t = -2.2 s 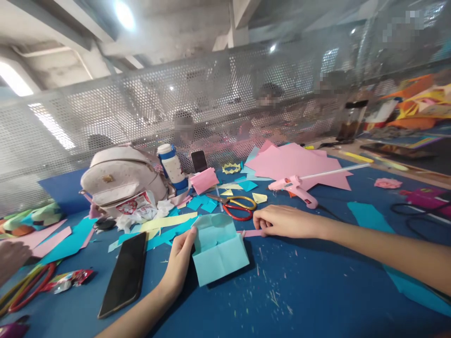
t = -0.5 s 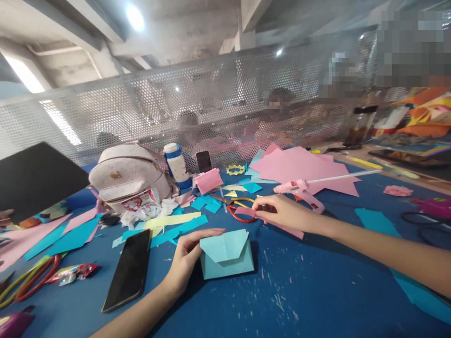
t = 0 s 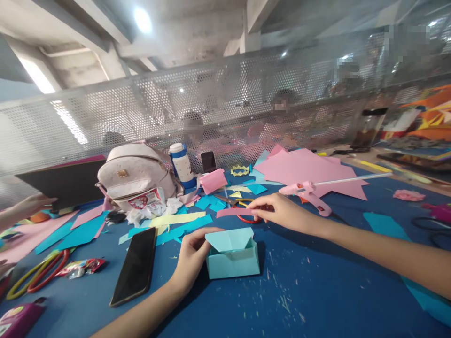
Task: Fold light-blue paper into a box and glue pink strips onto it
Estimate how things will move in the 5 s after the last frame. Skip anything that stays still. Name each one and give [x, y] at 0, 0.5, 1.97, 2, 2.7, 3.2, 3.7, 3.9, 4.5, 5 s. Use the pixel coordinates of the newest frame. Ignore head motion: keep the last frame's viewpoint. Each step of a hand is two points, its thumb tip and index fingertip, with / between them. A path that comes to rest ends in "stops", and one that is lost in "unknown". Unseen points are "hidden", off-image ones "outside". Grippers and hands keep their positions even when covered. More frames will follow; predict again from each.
light-blue folded paper box: [233, 254] [229, 250] [232, 258] [232, 258] [236, 241] [236, 239] [235, 244] [234, 246] [231, 240] [231, 241]
long pink paper strip: [247, 212] [225, 223] [232, 229] [232, 229] [208, 227] [210, 228] [218, 234] [221, 231] [230, 224] [226, 224]
left hand: [218, 234]/[225, 232] [214, 231]/[218, 231] [214, 230]/[210, 248] [215, 231]/[212, 247] [207, 221]/[206, 217] [211, 224]/[210, 228] [215, 229]/[210, 229] [215, 232]/[208, 227] [210, 233]/[211, 234] [209, 235]/[212, 234]
right hand: [250, 211]/[247, 217] [231, 221]/[225, 221] [242, 234]/[252, 231] [241, 234]/[251, 231] [246, 223]/[250, 223] [247, 223]/[251, 222] [247, 224]/[248, 224] [244, 226]/[246, 225] [247, 223]/[245, 227] [249, 225]/[241, 227]

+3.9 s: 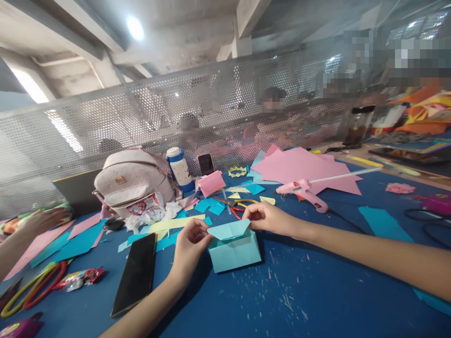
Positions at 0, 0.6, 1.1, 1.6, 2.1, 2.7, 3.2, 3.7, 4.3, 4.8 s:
light-blue folded paper box: [234, 247] [231, 241] [231, 242] [236, 253] [239, 259] [239, 260] [241, 258] stops
long pink paper strip: [221, 233] [229, 225] [225, 225] [228, 225] hidden hidden hidden [228, 233] [246, 226] [237, 231]
left hand: [215, 234]/[208, 230] [210, 236]/[211, 236] [209, 238]/[212, 236] [218, 232]/[217, 235] [224, 238]/[217, 245] [221, 240]/[220, 245] [222, 245]/[211, 248] [225, 251]/[220, 246] [227, 245]/[219, 249] [228, 244]/[217, 251]
right hand: [244, 227]/[245, 226] [246, 223]/[244, 228] [248, 225]/[240, 227] [242, 228]/[237, 224] [242, 235]/[237, 227] [245, 234]/[239, 226] [245, 235]/[241, 228] [244, 235]/[241, 229] [245, 236]/[238, 226] [240, 223]/[244, 228]

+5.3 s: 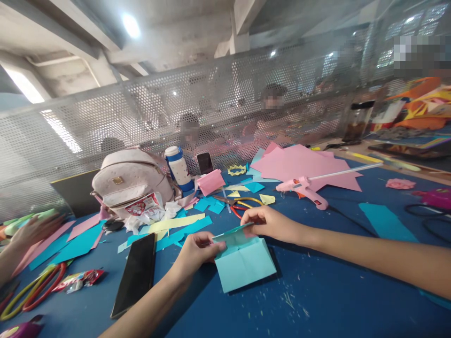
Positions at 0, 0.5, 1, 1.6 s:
light-blue folded paper box: [243, 258] [244, 252] [252, 278] [254, 275]
long pink paper strip: [228, 235] [219, 240] [226, 259] [224, 257]
left hand: [229, 242]/[216, 250] [227, 237]/[217, 244] [238, 261]/[220, 262] [222, 263]/[223, 242]
right hand: [243, 232]/[244, 231] [242, 227]/[247, 229] [251, 249]/[264, 249] [269, 232]/[266, 232]

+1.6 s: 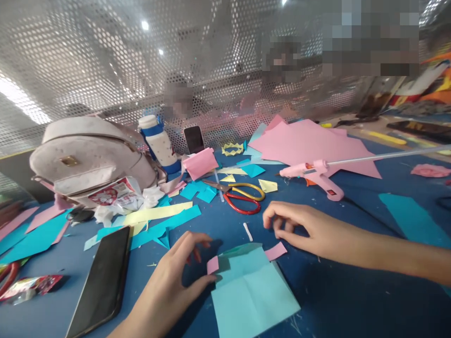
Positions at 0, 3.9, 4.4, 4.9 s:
light-blue folded paper box: [252, 291] [249, 266] stops
long pink paper strip: [213, 265] [226, 262] [226, 262] [227, 256]
right hand: [274, 234]/[269, 232] [259, 253]/[259, 256] [260, 252]/[257, 255] [260, 252]/[261, 254]

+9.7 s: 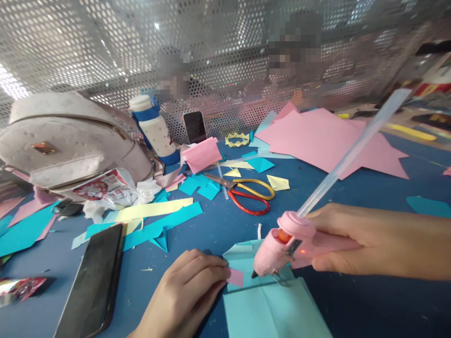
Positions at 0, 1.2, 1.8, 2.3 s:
long pink paper strip: [235, 277] [238, 274] [245, 275] [246, 273]
pink hot glue gun: [296, 246] [315, 250] [312, 250] [309, 249]
left hand: [220, 280]/[234, 277] [222, 278]/[238, 274] [231, 277]/[245, 272] [234, 274]/[246, 272]
right hand: [302, 258]/[273, 256] [322, 265]/[276, 240] [315, 266]/[274, 245] [316, 268]/[281, 246]

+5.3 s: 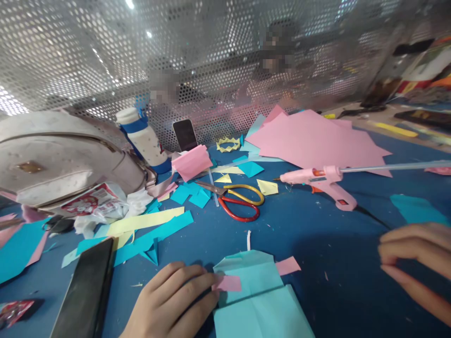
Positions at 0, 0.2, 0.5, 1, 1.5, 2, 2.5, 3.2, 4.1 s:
light-blue folded paper box: [256, 300] [258, 305] [259, 309] [253, 294] [253, 293] [254, 294] [255, 294] [255, 295] [255, 291]
left hand: [202, 308]/[219, 295] [208, 303]/[223, 290] [220, 291]/[229, 284] [217, 285]/[228, 279] [220, 286]/[229, 282] [220, 290]/[230, 287] [220, 291]/[233, 285] [222, 290]/[233, 284] [216, 291]/[227, 283]

